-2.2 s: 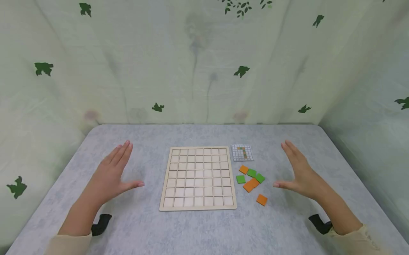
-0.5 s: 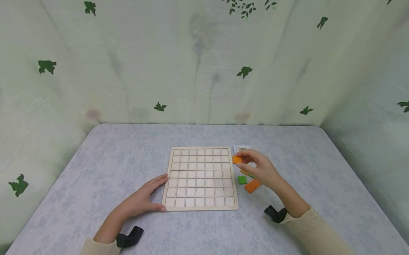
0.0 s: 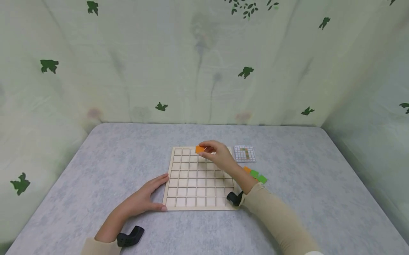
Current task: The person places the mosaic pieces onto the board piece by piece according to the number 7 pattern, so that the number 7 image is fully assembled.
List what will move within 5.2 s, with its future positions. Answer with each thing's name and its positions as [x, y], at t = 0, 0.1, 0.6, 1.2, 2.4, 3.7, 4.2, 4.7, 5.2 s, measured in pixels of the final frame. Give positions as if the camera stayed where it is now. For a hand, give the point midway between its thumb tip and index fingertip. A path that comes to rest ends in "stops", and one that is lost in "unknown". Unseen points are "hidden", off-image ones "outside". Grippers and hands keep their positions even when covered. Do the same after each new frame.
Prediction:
orange square mosaic tile: [200, 150] [197, 153] [195, 157] stops
green square mosaic tile: [243, 180] [243, 180] [243, 180] [243, 180] [243, 180] [229, 154] [207, 146] [205, 155] [202, 158]
right hand: [194, 150] [190, 153] [189, 157] [189, 158] [233, 164] [220, 155] [200, 146] [197, 156] [195, 158]

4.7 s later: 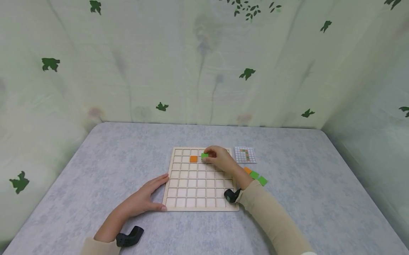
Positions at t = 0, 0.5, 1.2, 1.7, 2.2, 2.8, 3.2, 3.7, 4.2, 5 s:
orange square mosaic tile: [248, 171] [248, 171] [248, 171] [248, 171] [248, 171] [238, 166] [218, 151] [212, 153] [210, 160] [210, 159]
right hand: [197, 156] [196, 159] [202, 151] [230, 157] [240, 172] [231, 166] [212, 151] [206, 153] [204, 158] [231, 159]

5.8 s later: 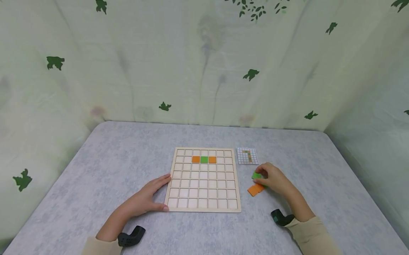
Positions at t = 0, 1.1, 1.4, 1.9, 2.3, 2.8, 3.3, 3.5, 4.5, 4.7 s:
green square mosaic tile: [256, 176] [216, 156] [213, 166] stops
orange square mosaic tile: [253, 191] [253, 191] [253, 191] [253, 191] [253, 191] [253, 191] [253, 191] [253, 191] [217, 172] [214, 174]
right hand: [248, 176] [209, 157] [205, 165] [205, 167] [207, 163] [235, 172] [244, 190] [245, 191] [210, 172] [207, 174]

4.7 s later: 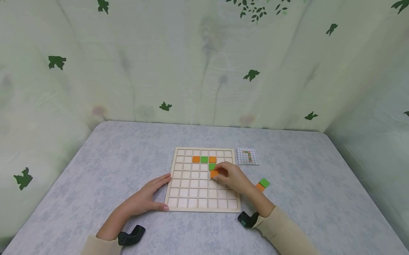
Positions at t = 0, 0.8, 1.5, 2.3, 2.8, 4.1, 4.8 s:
green square mosaic tile: [265, 183] [265, 183] [265, 183] [265, 181] [236, 176] [213, 184] [213, 184]
right hand: [208, 174] [214, 169] [255, 180] [258, 182] [229, 177] [214, 176] [249, 188]

